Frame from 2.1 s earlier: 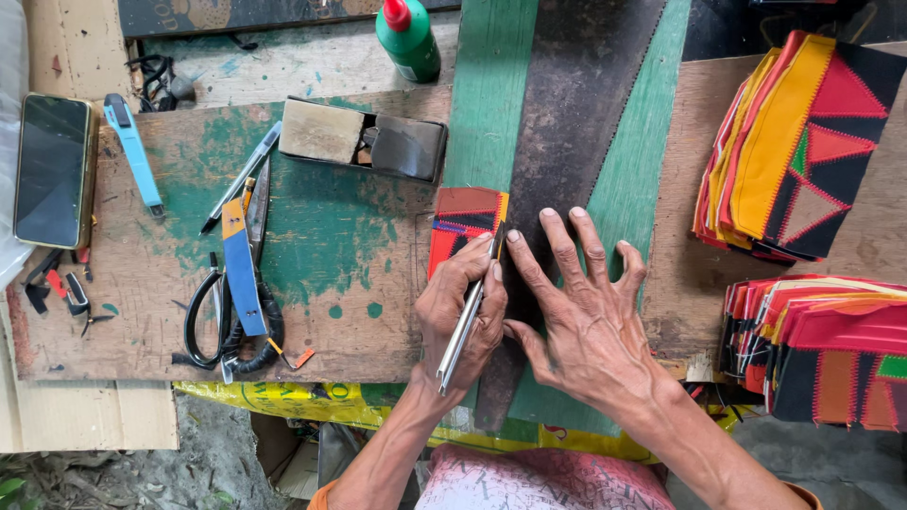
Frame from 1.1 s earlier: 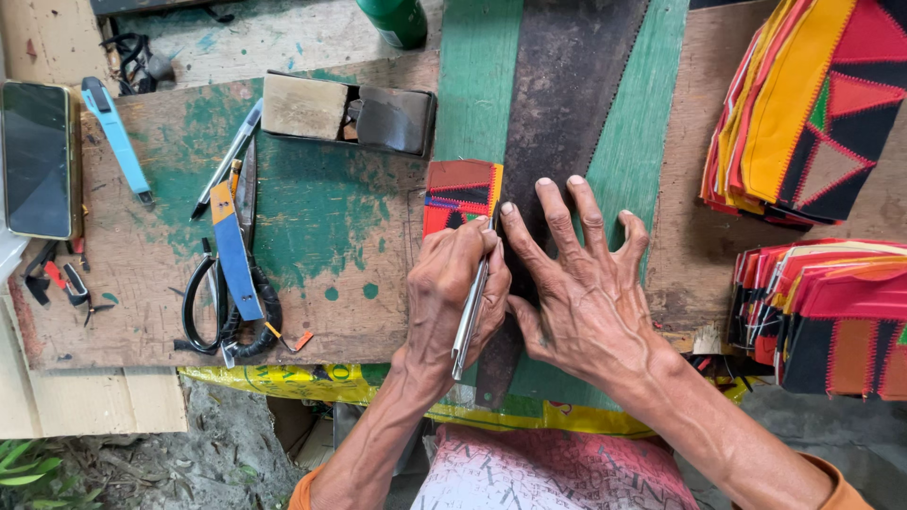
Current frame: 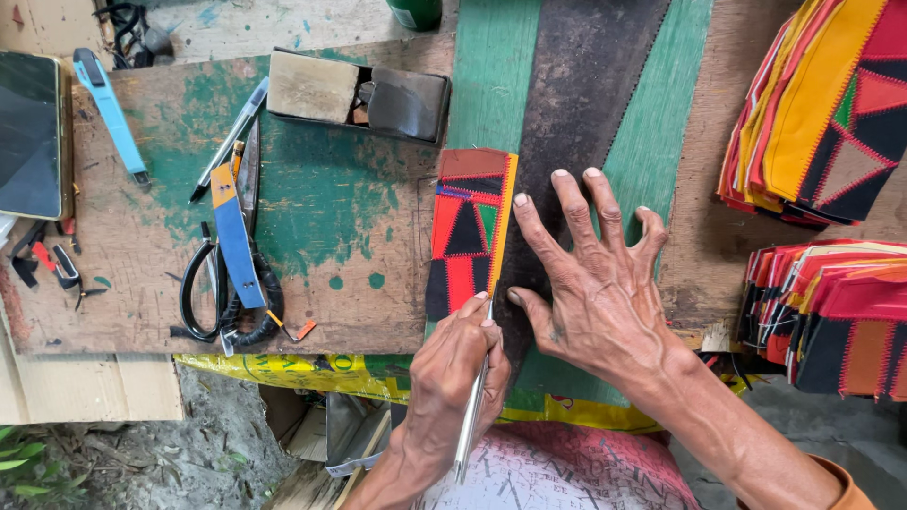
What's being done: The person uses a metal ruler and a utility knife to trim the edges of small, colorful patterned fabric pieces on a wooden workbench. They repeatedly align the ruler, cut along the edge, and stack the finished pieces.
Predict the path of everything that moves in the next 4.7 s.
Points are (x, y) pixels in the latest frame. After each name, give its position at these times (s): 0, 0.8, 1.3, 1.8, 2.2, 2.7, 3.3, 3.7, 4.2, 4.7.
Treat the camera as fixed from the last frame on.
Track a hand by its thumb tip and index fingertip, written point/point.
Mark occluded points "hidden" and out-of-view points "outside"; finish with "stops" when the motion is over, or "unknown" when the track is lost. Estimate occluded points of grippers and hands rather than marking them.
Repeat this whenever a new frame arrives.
slim silver metal knife: (473, 397) (465, 298) (472, 287) (493, 290) (483, 277) (486, 297) (489, 285) (488, 303) (476, 394) (476, 406)
dark tapered saw blade straightedge: (570, 125) (576, 112) (575, 108) (581, 107) (582, 106) (579, 108) (579, 111) stops
left hand: (494, 347)/(489, 337) (493, 252)/(487, 241) (504, 237)/(497, 224) (516, 235)/(510, 229) (511, 233)/(504, 232) (506, 248)/(500, 236) (516, 230)/(510, 227) (512, 254)/(508, 240) (498, 340)/(494, 331) (504, 339)/(497, 332)

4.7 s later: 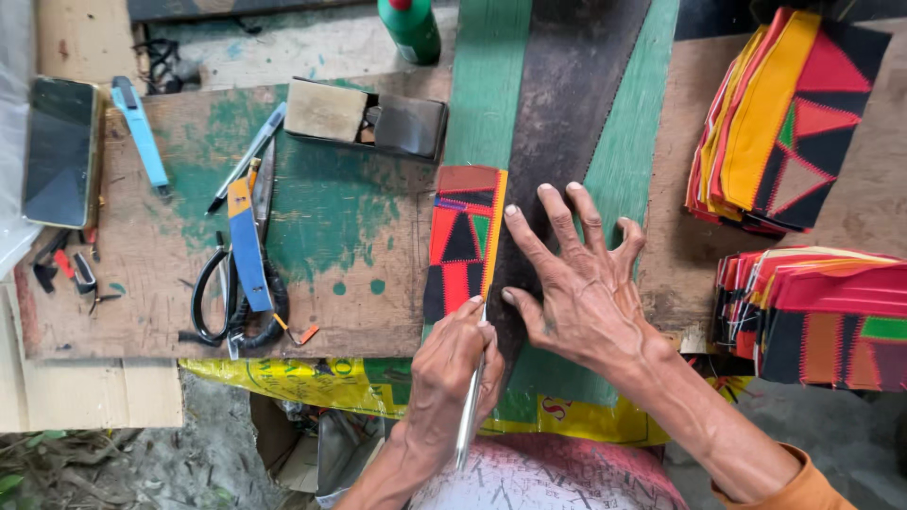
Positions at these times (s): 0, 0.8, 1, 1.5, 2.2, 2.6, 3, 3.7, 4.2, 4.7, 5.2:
slim silver metal knife: (471, 397) (463, 398) (466, 391) (471, 391) (440, 386) (483, 324) (361, 281) (328, 213) (336, 199) (347, 199) (365, 218)
green bottle with red nozzle: (410, 27) (410, 27) (410, 27) (410, 27) (410, 27) (410, 27) (410, 27) (404, 5) (411, 30) (400, 33) outside
left hand: (497, 334)/(491, 325) (490, 391)/(495, 412) (492, 387)/(499, 408) (499, 378)/(509, 405) (460, 385)/(460, 372) (381, 342)/(365, 300) (338, 260)/(369, 241) (351, 184)/(341, 159) (361, 174)/(359, 161) (373, 175)/(370, 156) (382, 179)/(377, 164)
right hand: (514, 296)/(515, 207) (532, 262)/(541, 224) (531, 264)/(536, 219) (530, 264)/(530, 211) (499, 396)/(487, 377) (514, 358)/(497, 333) (475, 213)/(468, 183) (423, 53)/outside (464, 37)/(393, 42) (470, 55)/(386, 43) (398, 17)/outside

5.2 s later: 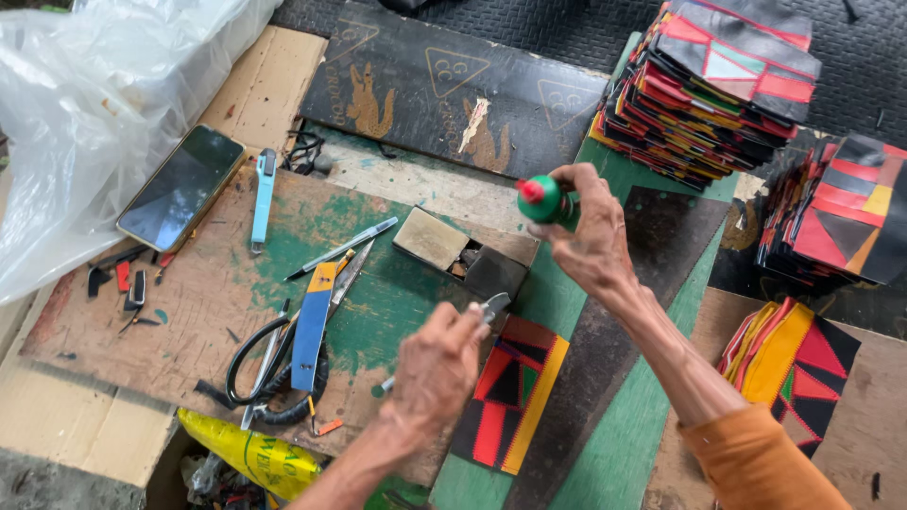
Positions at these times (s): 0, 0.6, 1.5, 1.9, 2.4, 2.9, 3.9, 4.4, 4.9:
slim silver metal knife: (445, 346) (447, 340) (464, 338) (463, 332) (461, 319) (448, 302) (466, 339) (460, 330) (454, 320)
green bottle with red nozzle: (547, 201) (542, 218) stops
left hand: (472, 321)/(471, 309) (475, 315)/(476, 302) (486, 313)/(483, 305) (489, 310)/(485, 294) (486, 301)/(483, 294) (481, 299)/(479, 290) (485, 313)/(482, 306) stops
right hand: (529, 225)/(552, 180) (539, 241)/(566, 190) (526, 305)/(537, 266) (526, 304)/(534, 265) (530, 299)/(534, 265) (535, 297)/(536, 265) (529, 279)/(534, 263) stops

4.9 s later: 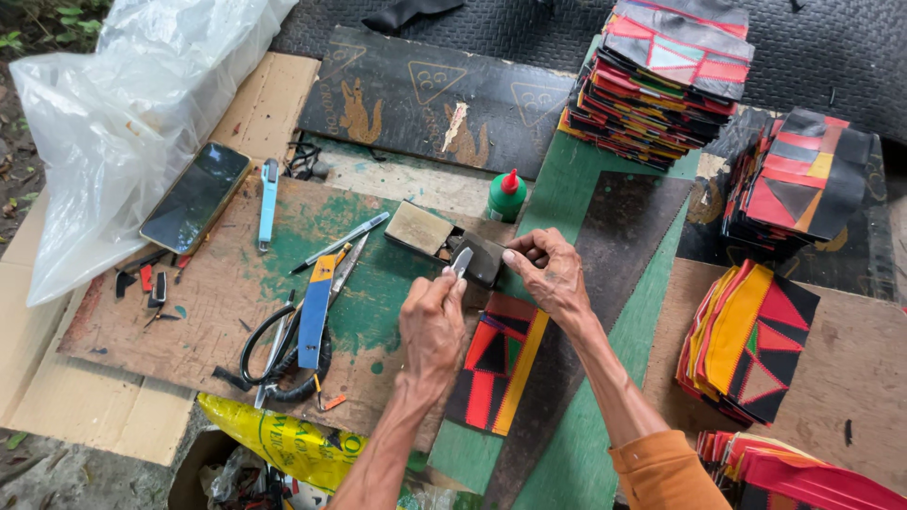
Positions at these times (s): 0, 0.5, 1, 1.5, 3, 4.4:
slim silver metal knife: (439, 303) (446, 311) (450, 314) (444, 305) (441, 310) (447, 322)
left hand: (468, 293)/(466, 286) (470, 287)/(465, 276) (469, 287)/(467, 279) (459, 274)/(457, 301) (464, 277)/(461, 310) (461, 281)/(467, 310)

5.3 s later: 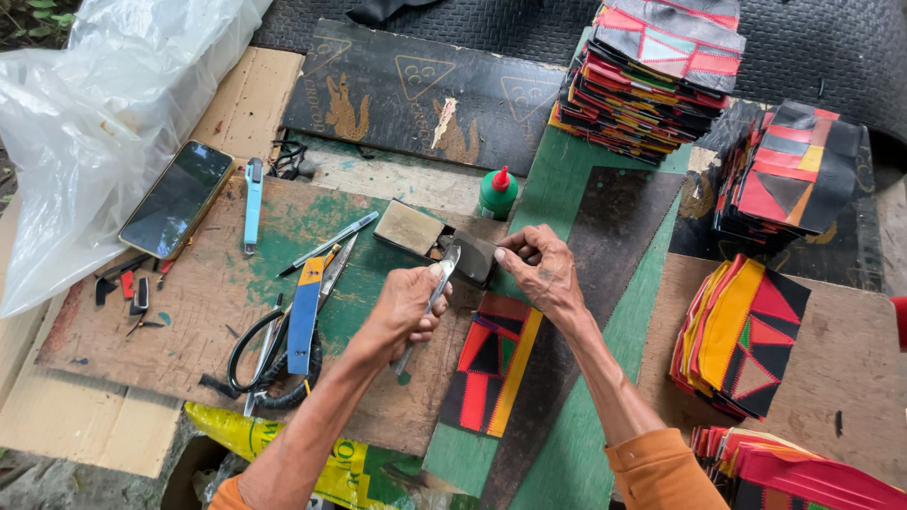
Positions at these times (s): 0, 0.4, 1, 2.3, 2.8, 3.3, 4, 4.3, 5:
slim silver metal knife: (429, 306) (432, 309) (441, 329) (445, 322) (436, 301) (427, 296) (433, 304) (439, 311) (439, 317)

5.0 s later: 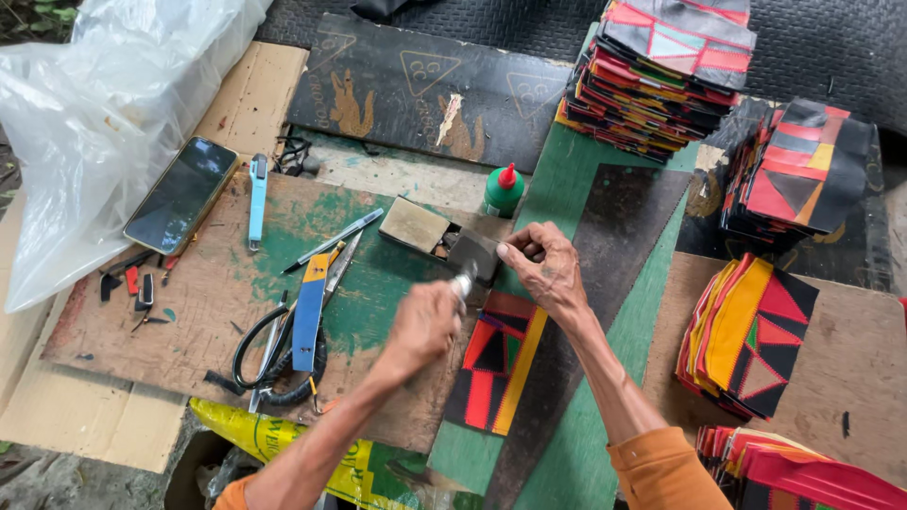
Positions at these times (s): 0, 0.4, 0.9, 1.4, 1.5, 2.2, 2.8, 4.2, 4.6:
slim silver metal knife: (445, 312) (432, 289) (445, 308) (446, 311) (433, 295) (432, 316) (428, 294) outside (273, 452)
left hand: (452, 275)/(452, 307) (445, 278)/(444, 304) (456, 270)/(451, 305) (448, 275)/(452, 303) (448, 278)/(453, 304) (453, 282)/(451, 280) (459, 286)/(455, 288) (350, 490)/(353, 453) (275, 466)/(266, 432)
right hand: (502, 249)/(511, 248) (502, 249)/(511, 247) (502, 249)/(511, 248) (502, 251)/(511, 249) (503, 251)/(512, 249) (503, 246)/(513, 243) (506, 248)/(514, 248) (540, 290)/(547, 280) (588, 366)/(597, 349)

